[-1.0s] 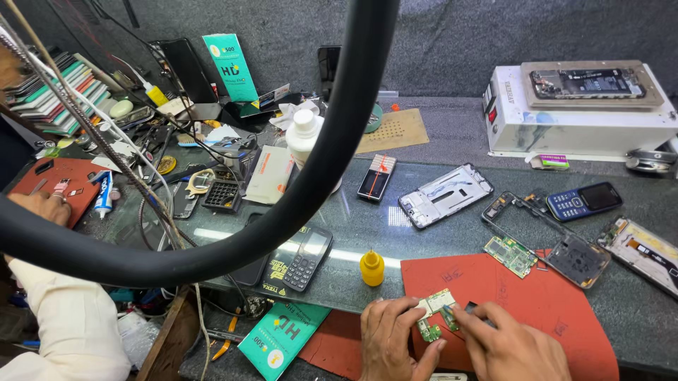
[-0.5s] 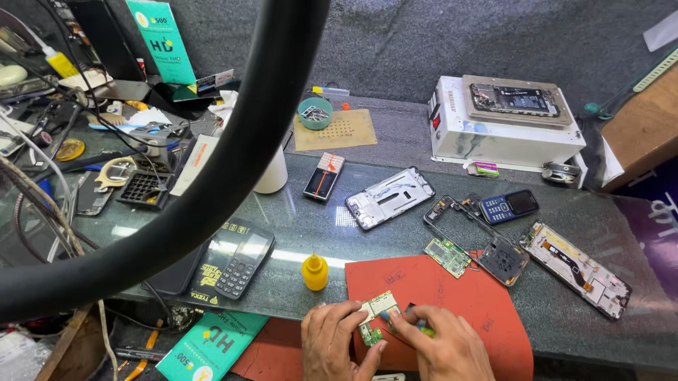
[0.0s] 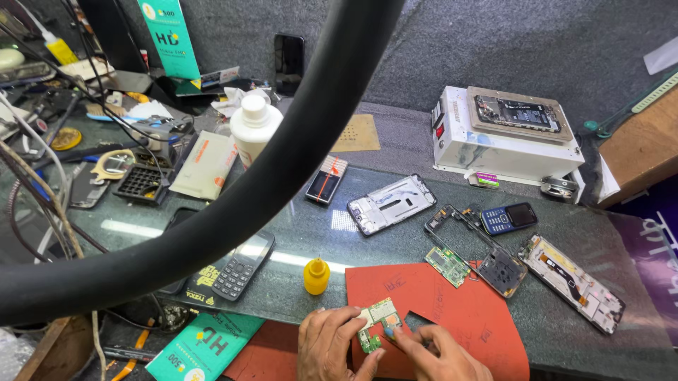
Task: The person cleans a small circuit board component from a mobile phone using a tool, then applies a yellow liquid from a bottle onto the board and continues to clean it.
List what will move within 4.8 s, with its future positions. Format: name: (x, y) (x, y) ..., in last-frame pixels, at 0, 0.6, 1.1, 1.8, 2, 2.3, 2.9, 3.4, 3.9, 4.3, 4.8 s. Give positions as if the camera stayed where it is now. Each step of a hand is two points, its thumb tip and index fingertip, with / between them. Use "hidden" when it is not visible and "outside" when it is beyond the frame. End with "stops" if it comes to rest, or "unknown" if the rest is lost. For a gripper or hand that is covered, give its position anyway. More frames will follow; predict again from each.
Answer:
small blue-green cleaning brush: (408, 338) (407, 338) (406, 334) (410, 338) (402, 322) (402, 319) (408, 340) (402, 324) (420, 316) (420, 314) (408, 331)
left hand: (380, 350)/(361, 318) (379, 350)/(361, 318) (379, 350)/(361, 316) (376, 349)/(360, 316) (376, 351)/(357, 317) (376, 349)/(356, 317) (378, 350)/(358, 316) (381, 350)/(360, 317) (394, 363)/(366, 319) (390, 361)/(364, 330) (381, 360)/(359, 326)
right hand: (420, 358)/(392, 327) (418, 357)/(390, 329) (416, 355)/(390, 324) (418, 351)/(394, 327) (410, 340)/(388, 318) (413, 338)/(392, 313) (419, 352)/(390, 324) (409, 342)/(388, 317) (441, 326)/(411, 310) (427, 331)/(404, 315) (411, 344)/(390, 336)

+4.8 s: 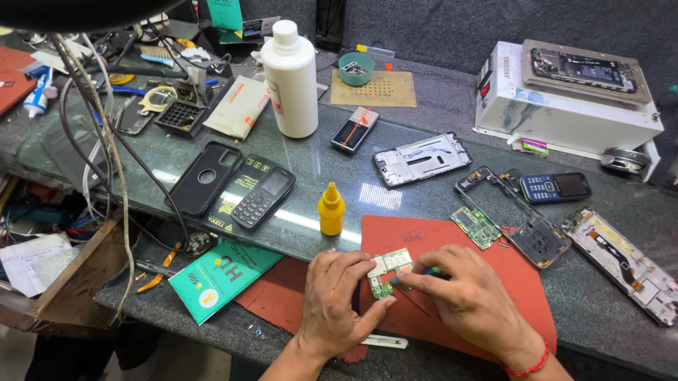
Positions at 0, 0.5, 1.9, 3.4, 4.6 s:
small blue-green cleaning brush: (422, 275) (419, 271) hidden (425, 262) (424, 268)
right hand: (424, 290)/(402, 277) (420, 285)/(402, 271) (425, 289)/(401, 275) (429, 277)/(407, 264) (414, 289)/(404, 274)

